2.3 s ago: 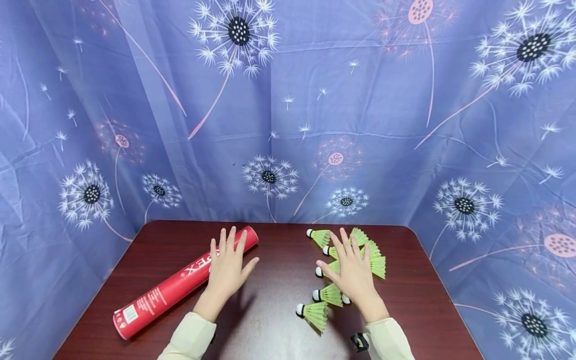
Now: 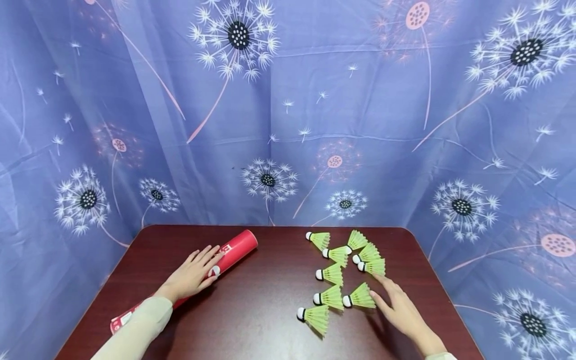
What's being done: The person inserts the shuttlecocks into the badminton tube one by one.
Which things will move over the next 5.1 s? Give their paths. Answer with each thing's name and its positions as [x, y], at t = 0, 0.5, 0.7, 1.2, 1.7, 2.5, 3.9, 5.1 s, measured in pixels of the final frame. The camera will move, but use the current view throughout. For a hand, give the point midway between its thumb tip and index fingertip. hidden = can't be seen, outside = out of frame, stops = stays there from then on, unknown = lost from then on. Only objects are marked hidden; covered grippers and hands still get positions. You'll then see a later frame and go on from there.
red badminton tube: [184, 280] [185, 281] [185, 281] [187, 282] [190, 283] [200, 287] [219, 287] [220, 284]
yellow-green shuttlecock: [360, 297] [357, 295] [356, 293] [358, 293] [363, 287] [358, 268] [314, 247] [298, 251]
left hand: [222, 266] [224, 269] [224, 269] [224, 271] [227, 273] [236, 282] [249, 287] [252, 284]
right hand: [375, 283] [369, 294] [369, 294] [371, 297] [376, 293] [370, 274] [324, 252] [301, 258]

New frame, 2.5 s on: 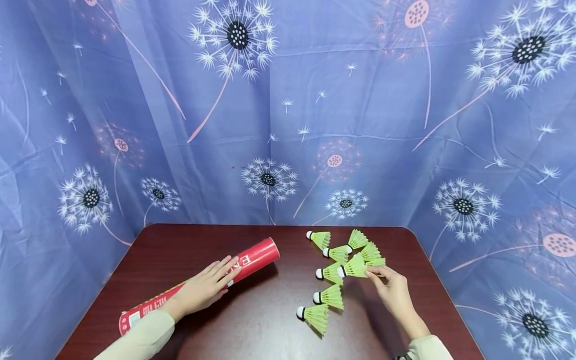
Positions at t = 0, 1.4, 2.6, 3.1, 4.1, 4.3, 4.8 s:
red badminton tube: [200, 285] [218, 286] [220, 283] [219, 284] [217, 281] stops
yellow-green shuttlecock: [355, 268] [311, 247] [296, 251] hidden hidden hidden hidden
left hand: [236, 281] [249, 286] [252, 283] [253, 283] [249, 280] stops
right hand: [370, 273] [324, 251] [301, 257] [299, 259] [337, 254] [345, 259] [344, 275]

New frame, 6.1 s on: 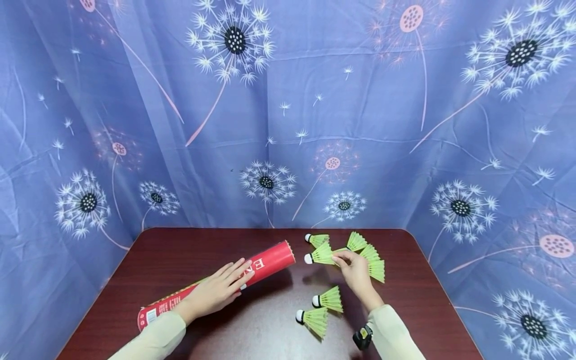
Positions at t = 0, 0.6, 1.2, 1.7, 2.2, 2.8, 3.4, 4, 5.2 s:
yellow-green shuttlecock: [320, 256] [308, 250] [299, 252] [298, 253] [296, 254] [293, 255] hidden hidden hidden
right hand: [335, 257] [321, 252] [310, 253] [307, 256] [302, 259] [299, 261] [321, 260] [343, 270] [337, 293]

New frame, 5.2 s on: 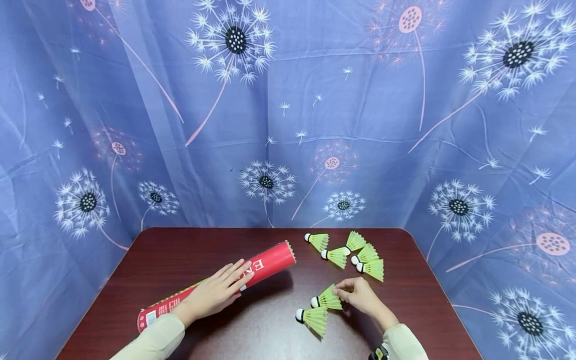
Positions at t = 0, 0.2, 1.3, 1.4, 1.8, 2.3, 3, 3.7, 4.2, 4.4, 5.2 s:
yellow-green shuttlecock: [328, 298] [328, 296] [324, 263] [322, 260] [314, 253] [304, 250] [299, 250] [294, 253] [294, 254] hidden hidden
right hand: [337, 291] [337, 291] [336, 264] [335, 261] [329, 254] [316, 252] [309, 253] [301, 257] [299, 259] [299, 261] [320, 270]

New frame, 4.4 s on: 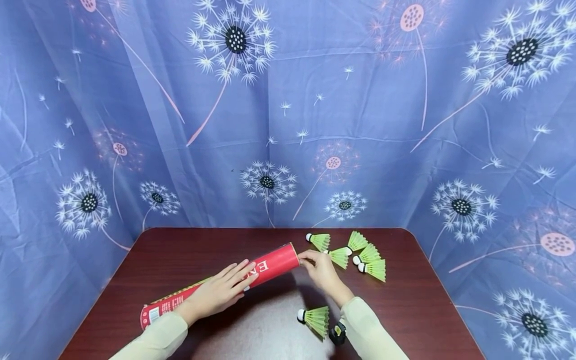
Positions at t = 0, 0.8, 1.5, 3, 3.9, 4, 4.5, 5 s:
yellow-green shuttlecock: [315, 319] [315, 319] [314, 320] [321, 275] [310, 254] [308, 254] [303, 253] [299, 255]
right hand: [300, 261] [322, 270] [331, 314] [336, 276] [323, 259] [320, 259] [313, 259] [306, 259]

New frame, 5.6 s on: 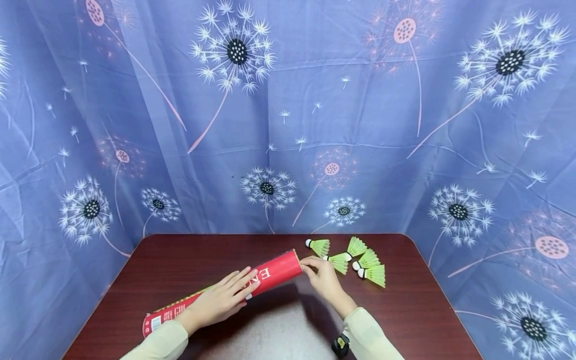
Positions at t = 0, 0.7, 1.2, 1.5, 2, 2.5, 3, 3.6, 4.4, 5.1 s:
yellow-green shuttlecock: [338, 262] [338, 262] [338, 262] [337, 262] [334, 265] [333, 269] [328, 263] [316, 262] [305, 262] [304, 265]
right hand: [301, 266] [316, 259] [345, 252] [348, 260] [346, 268] [346, 272] [344, 267] [332, 265] [314, 265] [310, 268]

